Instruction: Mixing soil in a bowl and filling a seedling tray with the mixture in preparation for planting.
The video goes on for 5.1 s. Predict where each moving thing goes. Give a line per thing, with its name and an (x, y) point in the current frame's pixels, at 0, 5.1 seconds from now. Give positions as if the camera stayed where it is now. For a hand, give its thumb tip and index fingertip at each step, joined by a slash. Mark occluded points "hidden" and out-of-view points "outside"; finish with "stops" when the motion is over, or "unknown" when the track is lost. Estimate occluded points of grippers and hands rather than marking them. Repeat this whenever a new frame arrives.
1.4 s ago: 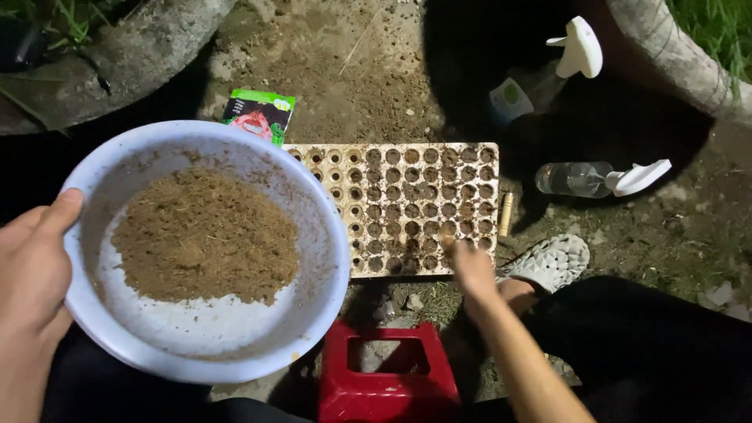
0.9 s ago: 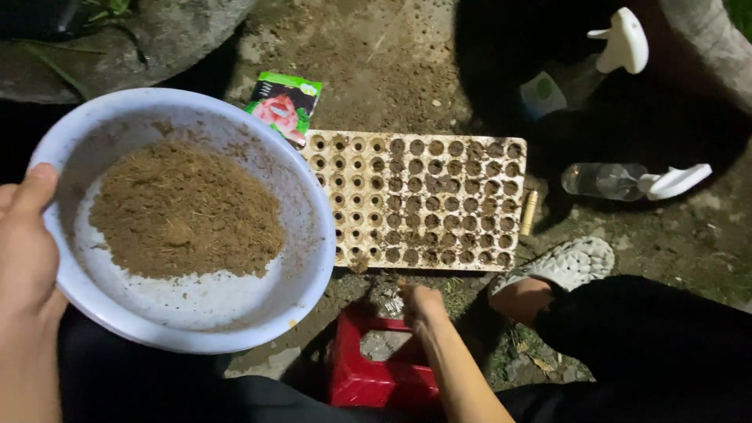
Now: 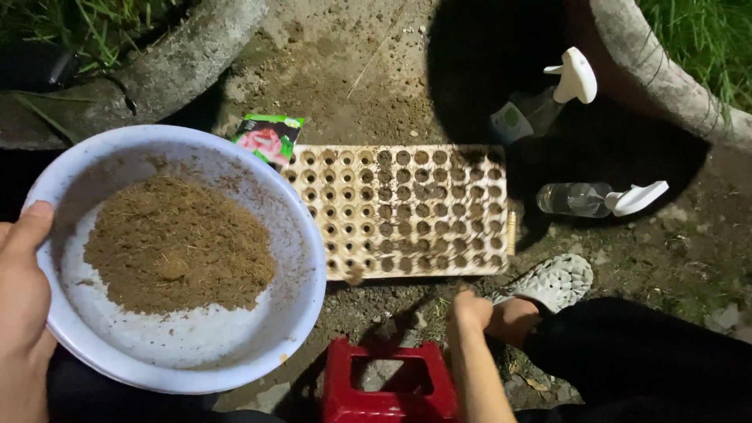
light blue plastic bowl of soil: (174, 258) (341, 206)
left hand: (38, 207)/(39, 237) (237, 248)/(242, 258)
right hand: (469, 291)/(466, 305) (520, 202)/(518, 198)

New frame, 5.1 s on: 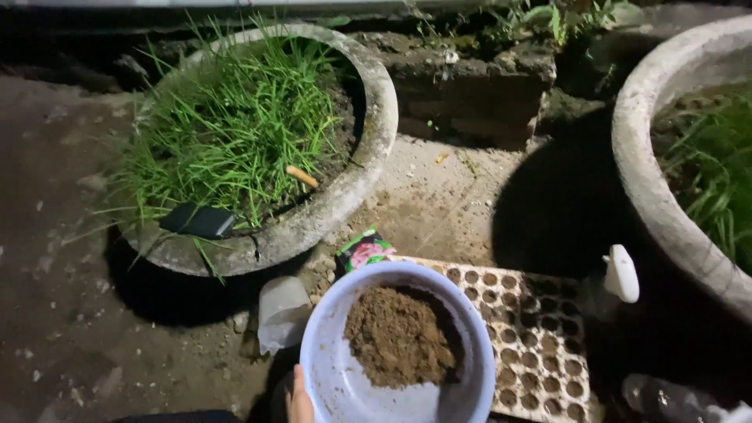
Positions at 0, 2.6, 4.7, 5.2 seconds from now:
light blue plastic bowl of soil: (397, 350) outside hidden hidden
small wooden-handled trowel: hidden (438, 396) (288, 341) (310, 333)
left hand: (297, 374)/(299, 383) outside unknown
right hand: (595, 387)/(593, 381) outside (354, 347)/(350, 345) (315, 349)/(320, 351)

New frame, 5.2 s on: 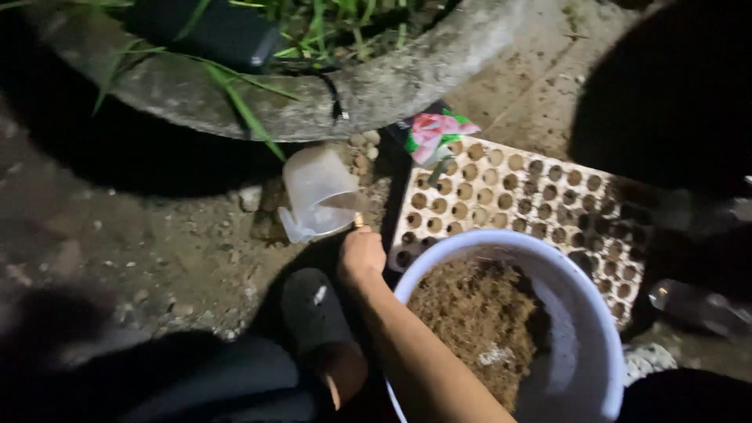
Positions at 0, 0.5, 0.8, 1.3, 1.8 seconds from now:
light blue plastic bowl of soil: hidden (524, 357) (558, 350) (565, 345) (564, 344)
small wooden-handled trowel: (358, 219) (484, 244) (591, 325) (523, 330) (555, 314)
right hand: (363, 236)/(366, 238) (512, 290)/(516, 293) (598, 340)/(589, 344) (536, 360)/(544, 375) (547, 323)/(555, 346)

